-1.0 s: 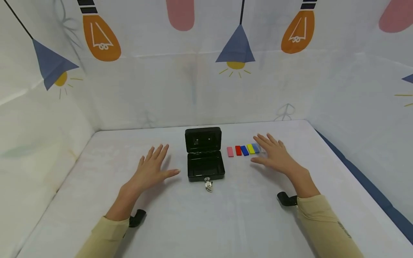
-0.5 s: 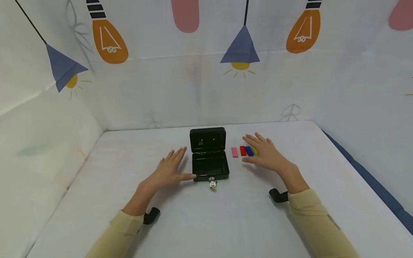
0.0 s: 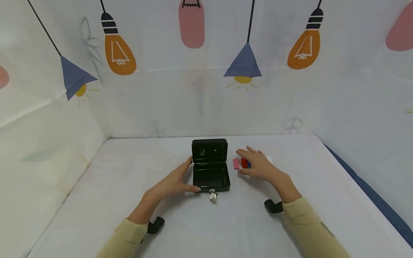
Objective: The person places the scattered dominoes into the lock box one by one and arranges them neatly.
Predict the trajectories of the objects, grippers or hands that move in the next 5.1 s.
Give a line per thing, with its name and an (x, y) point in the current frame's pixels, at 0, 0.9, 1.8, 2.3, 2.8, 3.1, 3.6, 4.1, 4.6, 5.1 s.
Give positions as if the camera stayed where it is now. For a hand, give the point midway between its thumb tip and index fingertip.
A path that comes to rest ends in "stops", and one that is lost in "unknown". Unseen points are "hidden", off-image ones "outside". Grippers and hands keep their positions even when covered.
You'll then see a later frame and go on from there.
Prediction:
pink domino: (236, 164) (235, 164) (235, 167) (235, 166) (233, 164) (229, 165) (224, 167) (215, 171) (209, 173) (202, 175)
right hand: (238, 163) (236, 167) (237, 167) (237, 166) (234, 165) (229, 166) (224, 168) (216, 173) (208, 175) (201, 178)

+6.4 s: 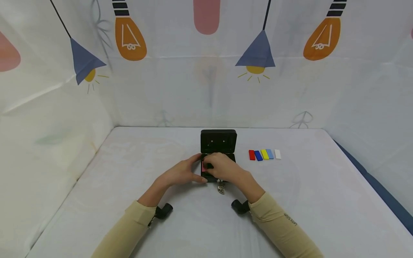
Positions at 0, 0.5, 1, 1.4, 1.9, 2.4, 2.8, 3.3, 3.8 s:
right hand: (204, 171) (211, 168) (222, 163) (231, 158) (239, 156) (251, 154) (255, 156) stops

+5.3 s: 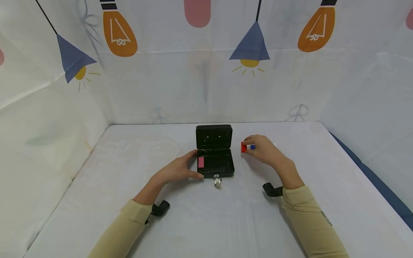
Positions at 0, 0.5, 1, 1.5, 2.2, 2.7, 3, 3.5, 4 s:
red domino: (244, 148) (238, 149) (228, 152) (220, 155) (213, 158) (209, 162) stops
right hand: (246, 149) (241, 151) (231, 154) (220, 157) (213, 161) (210, 164) stops

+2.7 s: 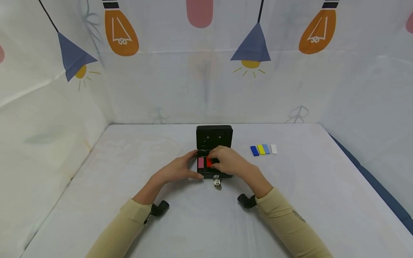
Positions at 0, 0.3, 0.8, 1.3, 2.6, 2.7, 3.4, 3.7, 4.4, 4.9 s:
right hand: (210, 164) (208, 166) (208, 166) (208, 166) (228, 154) (231, 153) (246, 150) (249, 151) (257, 151) (257, 152)

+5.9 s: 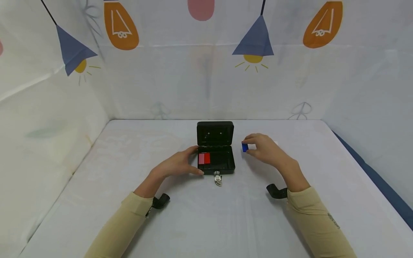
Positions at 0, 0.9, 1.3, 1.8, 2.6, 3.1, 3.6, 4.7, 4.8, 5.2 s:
dark blue domino: (245, 147) (231, 153) (224, 155) (218, 158) (213, 159) stops
right hand: (247, 149) (231, 154) (225, 158) (219, 160) (214, 161) (212, 162) (212, 162) (240, 145) (243, 145) (254, 144)

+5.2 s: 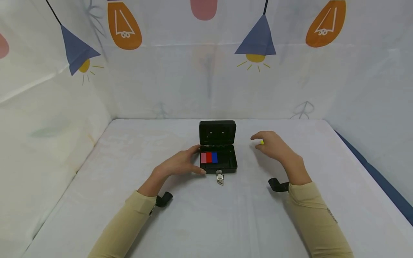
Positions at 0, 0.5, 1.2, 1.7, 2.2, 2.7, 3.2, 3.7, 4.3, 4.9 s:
yellow domino: (262, 142) (262, 142) (263, 146) (264, 146) (262, 144) (257, 144) (252, 145) (247, 147) (237, 150) (228, 153)
right hand: (256, 144) (265, 145) (268, 146) (268, 145) (265, 143) (260, 143) (254, 145) (249, 147) (239, 151) (229, 156)

